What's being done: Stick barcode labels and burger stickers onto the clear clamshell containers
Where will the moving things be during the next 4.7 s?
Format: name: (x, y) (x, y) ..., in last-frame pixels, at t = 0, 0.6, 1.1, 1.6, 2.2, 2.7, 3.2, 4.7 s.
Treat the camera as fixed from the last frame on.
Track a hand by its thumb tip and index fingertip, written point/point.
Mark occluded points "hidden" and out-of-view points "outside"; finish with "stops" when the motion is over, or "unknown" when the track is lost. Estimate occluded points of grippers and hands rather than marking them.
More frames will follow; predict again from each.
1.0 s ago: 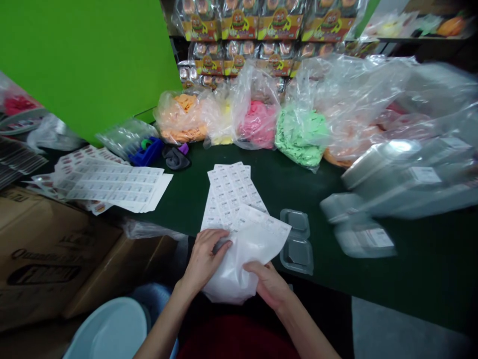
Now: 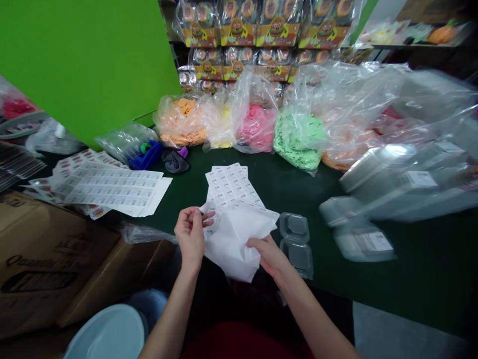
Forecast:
white label backing sheet: (236, 239) (232, 227) (232, 227) (232, 227) (232, 227) (232, 227) (232, 227) (231, 259)
clear clamshell container: (296, 245) (296, 245) (296, 245) (296, 245) (296, 245) (297, 239) (306, 241) (357, 227)
small white barcode label: (207, 210) (260, 238) (295, 259) (301, 234) (308, 253) (302, 252) (324, 254) (379, 238)
left hand: (200, 209)/(203, 211) (251, 248)/(254, 235) (279, 240)/(279, 240) (296, 230)/(291, 234) (302, 246)/(282, 218) (290, 242)/(283, 223) (292, 243)/(296, 242) (247, 238)/(251, 230)
right hand: (246, 242)/(248, 228) (261, 235)/(266, 241) (298, 262)/(308, 268) (352, 245)/(343, 237) (319, 255)/(317, 250) (312, 254)/(309, 245) (304, 261)/(327, 235) (263, 235)/(262, 238)

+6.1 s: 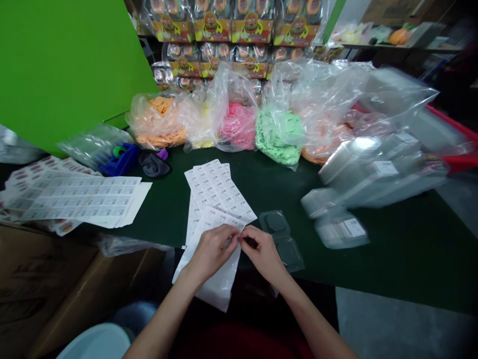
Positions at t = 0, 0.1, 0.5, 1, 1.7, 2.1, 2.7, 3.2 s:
white label backing sheet: (214, 257) (214, 259) (222, 253) (225, 220) (227, 215) stops
clear clamshell container: (281, 240) (281, 240) (281, 240) (281, 240) (281, 240) (277, 244) (275, 242) (271, 243)
small white barcode label: hidden (234, 233) (216, 207) (224, 209) (251, 224) (268, 240) (277, 257) (278, 259)
left hand: (236, 237)/(242, 238) (235, 236)/(240, 240) (210, 208)/(212, 210) (220, 216)/(223, 215) (247, 220)/(247, 225) (266, 235)/(263, 234) (279, 251)/(263, 222) (268, 251)/(273, 244)
right hand: (241, 239)/(238, 247) (240, 240)/(238, 247) (242, 217)/(243, 221) (243, 200)/(247, 208) (290, 226)/(283, 217) (294, 259)/(292, 243) (288, 258)/(284, 247) (275, 264)/(282, 242)

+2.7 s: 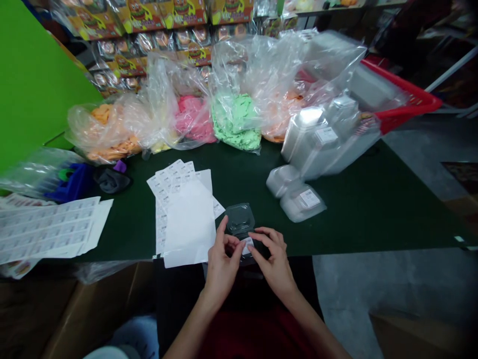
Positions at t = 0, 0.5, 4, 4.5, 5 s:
clear clamshell container: (243, 232) (242, 234) (295, 193) stops
stack of clear clamshell containers: hidden hidden (366, 65) (468, 18) (339, 160)
small white barcode label: (246, 246) (248, 247) hidden (309, 198) (309, 198)
left hand: (243, 241)/(227, 217) (233, 243)/(239, 236) unknown
right hand: (253, 245)/(249, 236) (245, 254)/(247, 231) (362, 80)/(367, 63) outside/(477, 25) (389, 172)/(373, 165)

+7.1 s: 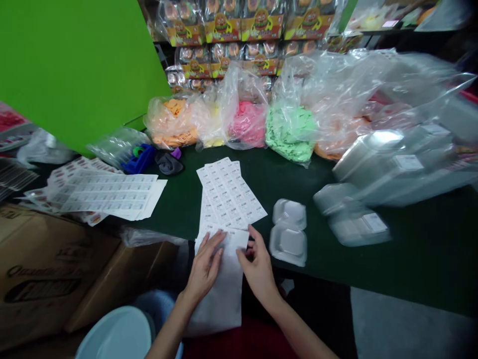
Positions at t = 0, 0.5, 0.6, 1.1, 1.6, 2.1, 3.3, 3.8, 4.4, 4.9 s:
white label backing sheet: (221, 281) (222, 265) (224, 260) (230, 231) (239, 218) (238, 212) stops
small white barcode label: hidden hidden hidden (240, 188) (227, 182) (268, 212) (300, 239) (298, 240) (296, 236) (307, 242)
left hand: (220, 252)/(226, 235) (228, 231)/(230, 227) (227, 226)/(230, 222) (234, 185)/(235, 187) (225, 190)/(225, 190) (262, 210)/(260, 203) (296, 232)/(271, 206) (294, 235)/(285, 220) (275, 240)/(275, 225) (278, 248)/(281, 226)
right hand: (239, 249)/(247, 226) (231, 222)/(229, 226) (230, 216)/(227, 221) (241, 182)/(239, 187) (254, 169)/(257, 165) (268, 211)/(274, 214) (316, 238)/(312, 237) (297, 237)/(299, 227) (289, 247)/(305, 223) (288, 248)/(301, 222)

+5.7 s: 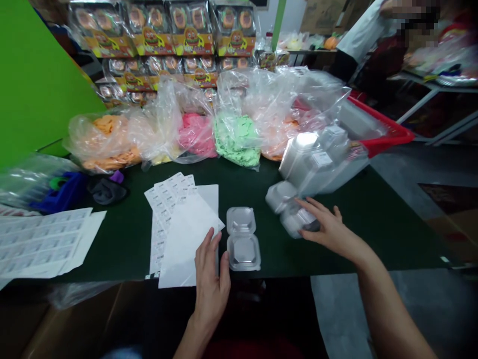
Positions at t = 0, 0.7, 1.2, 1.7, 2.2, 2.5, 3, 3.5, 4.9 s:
white label backing sheet: (189, 236) (193, 289) (198, 304) (191, 311) (188, 301) (191, 294) (181, 257) (174, 255) (174, 255)
small white barcode label: hidden hidden hidden hidden hidden (168, 239) (162, 217) (198, 244) (247, 251)
left hand: (224, 254)/(222, 234) (170, 299)/(176, 278) (196, 283)/(200, 261) (179, 278)/(184, 266) (174, 254)/(180, 248) (165, 238)/(169, 238) (166, 228)/(168, 226) (195, 240)/(196, 243) (236, 246)/(223, 228)
right hand: (301, 228)/(295, 202) (214, 307)/(212, 296) (209, 292)/(206, 286) (188, 264)/(193, 262) (179, 251)/(185, 247) (181, 237)/(187, 237) (185, 213)/(194, 206) (204, 245)/(208, 248) (250, 248)/(252, 240)

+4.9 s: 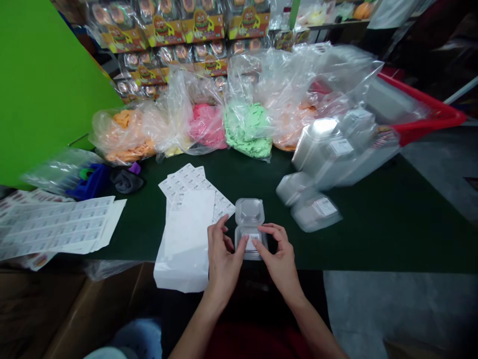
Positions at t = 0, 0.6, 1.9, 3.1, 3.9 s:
white label backing sheet: (186, 239) (186, 239) (199, 284) (206, 298) (197, 248)
stack of clear clamshell containers: (250, 229) (247, 234) (242, 238) stops
clear clamshell container: (250, 227) (252, 231) (302, 207) stops
small white barcode label: (253, 241) (263, 250) (322, 212) stops
left hand: (243, 236)/(230, 218) (235, 247)/(244, 233) (182, 281)/(187, 259) (176, 280)/(172, 266) (155, 226)/(161, 227)
right hand: (257, 239)/(259, 231) (245, 254)/(257, 227) (207, 286)/(210, 282) (210, 268)/(206, 265) (195, 217)/(197, 213)

